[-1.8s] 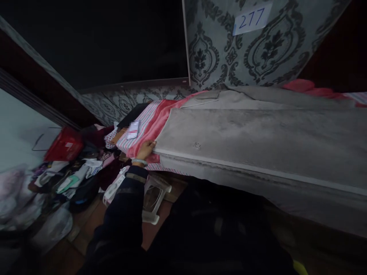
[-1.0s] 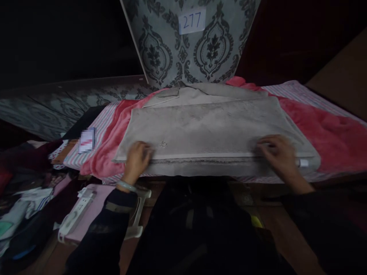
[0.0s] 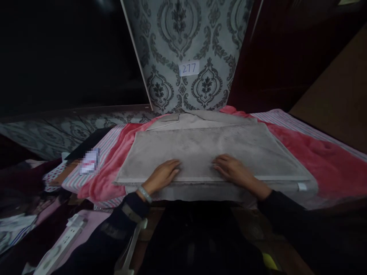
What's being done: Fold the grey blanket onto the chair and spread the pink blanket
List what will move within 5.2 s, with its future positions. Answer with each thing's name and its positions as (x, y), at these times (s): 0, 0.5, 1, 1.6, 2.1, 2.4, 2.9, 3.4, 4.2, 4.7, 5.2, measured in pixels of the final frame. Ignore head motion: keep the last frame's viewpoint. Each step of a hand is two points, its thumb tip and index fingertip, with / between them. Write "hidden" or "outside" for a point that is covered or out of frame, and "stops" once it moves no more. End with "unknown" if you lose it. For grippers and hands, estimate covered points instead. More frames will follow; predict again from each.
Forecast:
grey plush blanket: (204, 153) (207, 154) (201, 155) (195, 154) (200, 152) (192, 152) (194, 153) (195, 152) (198, 155) (206, 156) (203, 158)
left hand: (179, 170)/(183, 166) (184, 157)/(188, 149) (171, 143)/(169, 137) (148, 141)/(149, 136) (171, 135)/(171, 130) (192, 139)/(193, 133) (189, 138)/(188, 131) (188, 137)/(187, 130) (191, 138)/(188, 132) (175, 139)/(173, 134) (144, 140)/(143, 136)
right hand: (213, 167)/(210, 166) (193, 174)/(186, 162) (190, 169)/(185, 164) (166, 166)/(163, 167) (166, 162)/(163, 162) (196, 147)/(193, 140) (244, 128)/(243, 123) (233, 137)/(231, 129) (229, 131)/(229, 126) (232, 136)/(232, 129) (231, 136)/(231, 128)

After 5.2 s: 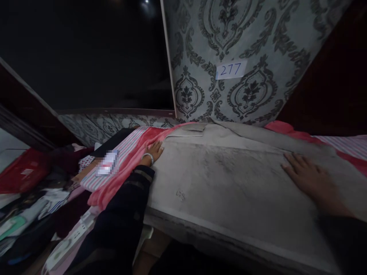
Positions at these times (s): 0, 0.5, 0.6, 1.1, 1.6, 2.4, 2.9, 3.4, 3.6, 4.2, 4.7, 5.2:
grey plush blanket: (232, 187) (226, 181) (225, 182) (227, 181) (232, 182) (221, 177) (227, 169) (227, 169) (227, 171) (227, 179) (248, 187) (249, 189)
left hand: (162, 148)/(162, 142) (196, 157)/(195, 148) (213, 161)/(214, 152) (173, 157)/(171, 149) (186, 173)/(186, 161) (253, 234)/(263, 219) (249, 223)/(265, 222) (252, 225)/(267, 225) (254, 230)/(269, 230) (260, 219)/(260, 203) (237, 224)/(234, 200) (152, 189)/(149, 177)
right hand: (282, 166)/(281, 153) (252, 154)/(253, 147) (226, 157)/(224, 148) (312, 174)/(314, 166) (289, 195)/(291, 180) (360, 272)/(342, 239) outside/(347, 239) outside outside (348, 237)/(334, 212) (308, 235)/(299, 209) unknown

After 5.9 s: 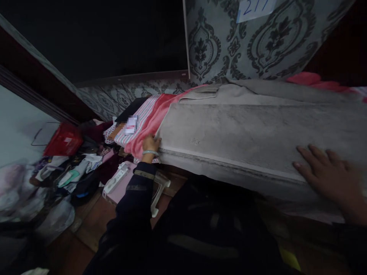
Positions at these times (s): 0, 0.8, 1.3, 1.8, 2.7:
grey plush blanket: (252, 136) (254, 135) (248, 136) (244, 133) (240, 135)
left hand: (160, 139)/(155, 139) (154, 139)/(153, 144) (175, 132)/(172, 123) (182, 127)/(180, 124) (178, 110)/(175, 106)
right hand: (297, 163)/(297, 146) (296, 161)/(296, 147) (294, 163)/(292, 148) (265, 143)/(263, 137) (188, 157)/(181, 146)

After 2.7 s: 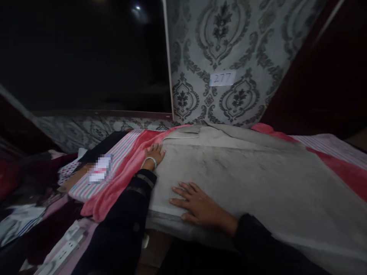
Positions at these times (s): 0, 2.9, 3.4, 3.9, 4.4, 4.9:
grey plush blanket: (232, 183) (239, 189) (240, 191) (238, 190) (257, 190) (251, 187)
left hand: (164, 150)/(161, 145) (133, 193)/(126, 205) (137, 188)/(134, 189) (138, 179)/(137, 180) (220, 204)/(226, 203) (213, 206)/(227, 195)
right hand: (179, 221)/(169, 203) (296, 215)/(289, 202) (281, 217)/(272, 201) (278, 211)/(270, 197) (224, 171)/(222, 167) (211, 163)/(208, 151)

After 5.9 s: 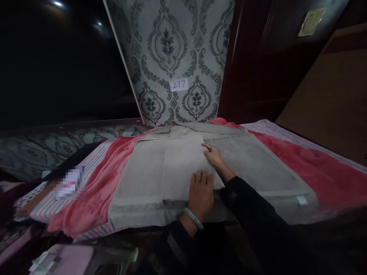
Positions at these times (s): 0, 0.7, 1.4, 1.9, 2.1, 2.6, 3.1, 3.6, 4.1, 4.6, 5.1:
grey plush blanket: (215, 163) (216, 165) (215, 165) (214, 166) (214, 166) (214, 170) (212, 169) (216, 169) (213, 164) stops
left hand: (208, 187)/(213, 176) (168, 177)/(167, 169) (169, 178)/(167, 168) (169, 176)/(165, 166) (167, 157)/(163, 151) (170, 146)/(167, 140) (182, 150)/(182, 143) (183, 153)/(181, 146) (191, 181)/(188, 167) (179, 186)/(176, 173) (170, 183)/(162, 172)
right hand: (203, 154)/(199, 145) (206, 157)/(203, 148) (209, 161)/(209, 150) (211, 162)/(213, 150) (206, 149)/(209, 142) (204, 143)/(206, 136) (184, 152)/(182, 145) (198, 149)/(199, 142) (188, 168)/(187, 158) (218, 172)/(215, 162) (198, 192)/(196, 177)

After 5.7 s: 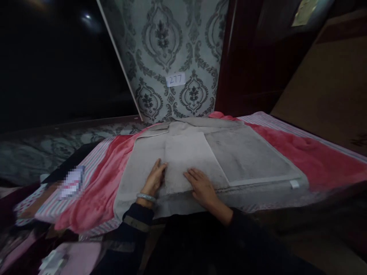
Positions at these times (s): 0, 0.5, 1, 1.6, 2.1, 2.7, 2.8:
grey plush blanket: (213, 157) (214, 152) (199, 164) (201, 164) (202, 164) stops
left hand: (167, 163)/(159, 159) (176, 144)/(177, 138) (148, 156)/(150, 150) (172, 151)/(169, 146) (187, 145)/(186, 139) (186, 143)/(182, 137) (179, 148)/(177, 141)
right hand: (197, 190)/(183, 174) (207, 171)/(192, 154) (168, 187)/(158, 177) (168, 184)/(166, 170) (173, 193)/(171, 175) (181, 196)/(175, 180) (181, 196)/(175, 180)

